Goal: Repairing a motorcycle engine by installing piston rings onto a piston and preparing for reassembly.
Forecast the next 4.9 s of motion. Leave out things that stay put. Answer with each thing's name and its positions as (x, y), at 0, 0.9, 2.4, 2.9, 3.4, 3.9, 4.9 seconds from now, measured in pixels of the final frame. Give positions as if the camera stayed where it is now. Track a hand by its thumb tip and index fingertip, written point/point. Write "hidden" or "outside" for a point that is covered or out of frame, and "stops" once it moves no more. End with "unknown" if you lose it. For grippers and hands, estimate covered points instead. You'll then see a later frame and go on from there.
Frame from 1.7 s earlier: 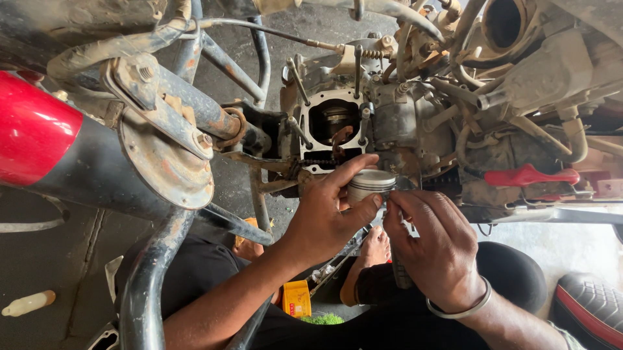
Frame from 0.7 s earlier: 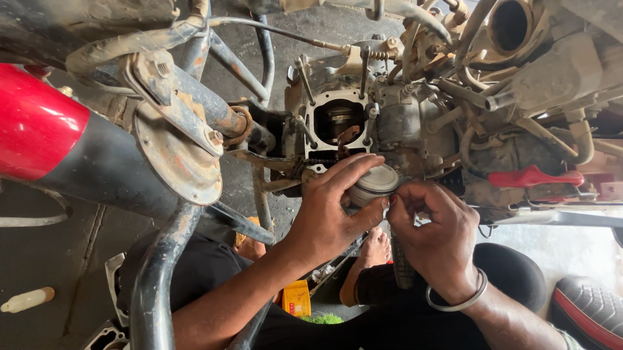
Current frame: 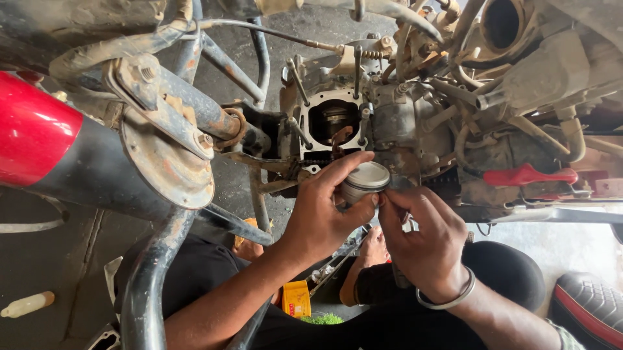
left hand: (375, 200)/(372, 154) (363, 193)/(368, 161) (362, 193)/(366, 155) (360, 188)/(362, 156) (357, 187)/(364, 154) (357, 187)/(368, 161) (364, 188)/(365, 154)
right hand: (385, 197)/(391, 196) (379, 195)/(386, 185) (382, 198)/(382, 188) (379, 197)/(372, 182) (374, 195)/(374, 187) (379, 192)/(376, 186) (372, 198)/(379, 184)

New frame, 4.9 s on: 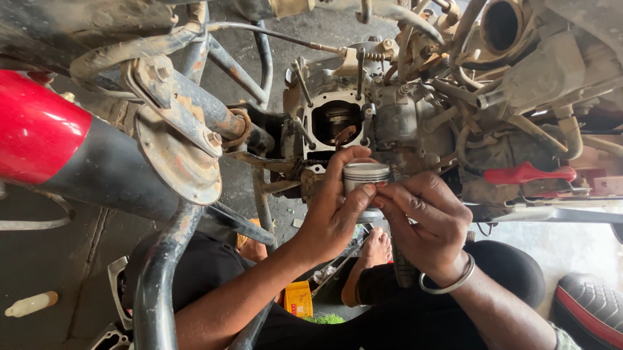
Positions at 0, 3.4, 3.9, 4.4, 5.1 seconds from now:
left hand: (368, 187)/(368, 154) (365, 174)/(368, 165) (372, 180)/(373, 166) (373, 177)/(376, 163) (375, 190)/(369, 172)

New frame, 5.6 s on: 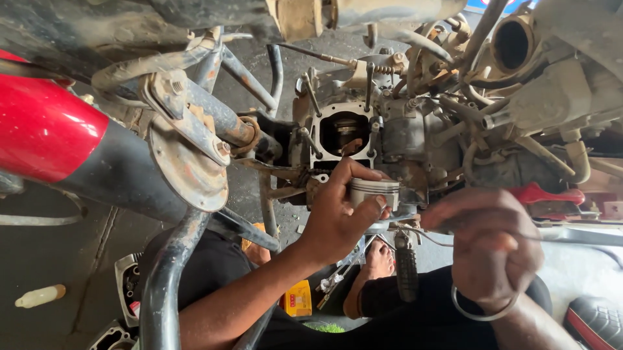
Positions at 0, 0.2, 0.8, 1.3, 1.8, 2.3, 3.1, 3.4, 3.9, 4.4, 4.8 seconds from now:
silver piston: (376, 193) (371, 192) (380, 185) (399, 172) (385, 178) (378, 171) (360, 191) (357, 189) (383, 178) stops
thin hooked metal rod: (496, 231) (428, 208) (415, 200) (436, 190) (427, 184) (419, 188) (416, 179) (423, 174) (449, 191) (450, 187) (445, 187)
small wire circlip: hidden hidden hidden hidden hidden hidden (394, 181) (386, 172) (405, 197) (407, 196) (402, 195)
left hand: (380, 202)/(377, 182) (383, 201)/(376, 179) (392, 219)/(388, 170) (407, 210)/(394, 150) (387, 194)/(386, 154) (387, 187)/(385, 137) (392, 188)/(393, 184) (384, 178)/(385, 177) (389, 201)/(383, 155) (400, 205)/(381, 164) (388, 203)/(391, 169)
right hand: (496, 237)/(461, 226) (408, 199)/(410, 193) (404, 195)/(415, 188) (425, 183)/(431, 178) (410, 190)/(410, 180) (405, 194)/(410, 189) (402, 191)/(399, 184) (396, 185)/(395, 180) (416, 202)/(424, 190) (418, 202)/(423, 200) (413, 200)/(417, 197)

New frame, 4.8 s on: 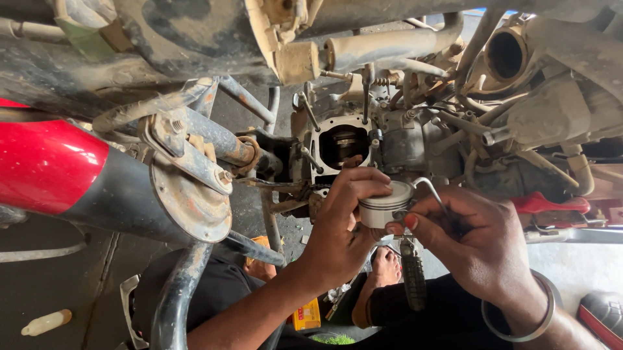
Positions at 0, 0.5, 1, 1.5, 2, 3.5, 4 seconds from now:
thin hooked metal rod: (443, 207) (440, 206) (442, 206) (429, 198) (429, 204) (430, 208) (434, 209)
left hand: (388, 224)/(389, 193) (390, 224)/(389, 171) (387, 224)/(393, 178) (380, 219)/(384, 170) (382, 223)/(393, 172) (377, 225)/(395, 177) (375, 225)/(399, 182)
right hand: (412, 220)/(416, 217) (411, 217)/(410, 218) (413, 212)/(414, 214) (405, 209)/(406, 205) (410, 215)/(414, 202) (405, 216)/(410, 204) (402, 217)/(412, 211)

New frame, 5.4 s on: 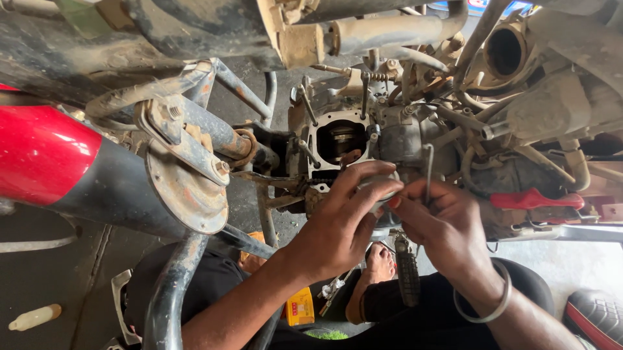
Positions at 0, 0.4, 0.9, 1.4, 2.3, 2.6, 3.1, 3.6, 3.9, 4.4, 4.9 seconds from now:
silver piston: (380, 193) (380, 196) (386, 204) (386, 206) (369, 211) (378, 214) (378, 208) (374, 204) (370, 206) stops
thin hooked metal rod: (428, 190) (439, 195) (440, 200) (430, 207) (440, 206) (496, 257) (474, 248) (476, 256) (441, 295) (391, 308) (383, 301)
left hand: (371, 215)/(397, 184) (383, 213)/(400, 184) (394, 232)/(398, 199) (397, 234)/(397, 197) (373, 218)/(374, 199) (374, 220)/(380, 202) (375, 211)/(377, 197) (373, 207)/(372, 193) (372, 208)/(370, 195) (372, 213)/(371, 198) (374, 212)/(374, 198)
right hand: (401, 200)/(399, 205) (403, 207)/(405, 205) (404, 218)/(412, 218) (413, 214)/(421, 221) (437, 204)/(405, 209) (495, 254)/(511, 259) (598, 311)/(524, 262) (538, 295)/(497, 253) (391, 256)/(404, 241) (361, 275)/(373, 261) (363, 263)/(359, 253)

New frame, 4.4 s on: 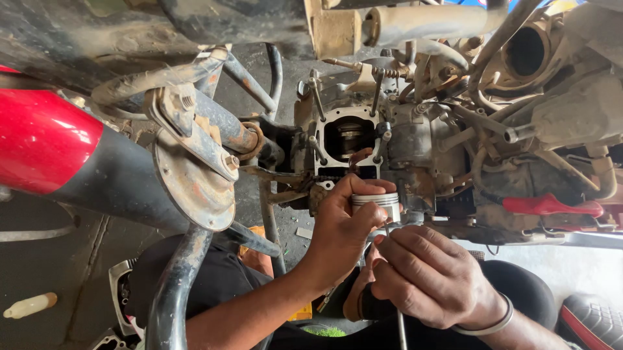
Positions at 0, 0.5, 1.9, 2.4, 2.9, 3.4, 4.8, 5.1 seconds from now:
silver piston: (377, 207) (380, 208) (381, 202) (382, 195) (392, 200) (393, 200) (382, 203) (380, 203)
thin hooked metal rod: (400, 311) (392, 303) (444, 200) (408, 221) (409, 228) (409, 229) (398, 258) (404, 264)
left hand: (380, 212)/(379, 197) (382, 211)/(381, 197) (384, 206)/(385, 194) (379, 204)/(390, 182) (394, 223)/(409, 179) (388, 228)/(412, 183) (385, 213)/(401, 188) (385, 211)/(397, 191)
right hand: (368, 276)/(382, 262) (370, 263)/(369, 253) (419, 217)/(423, 210) (412, 210)/(407, 195) (428, 213)/(421, 195) (420, 212)/(419, 197) (403, 225)/(402, 206) (400, 219)/(403, 207)

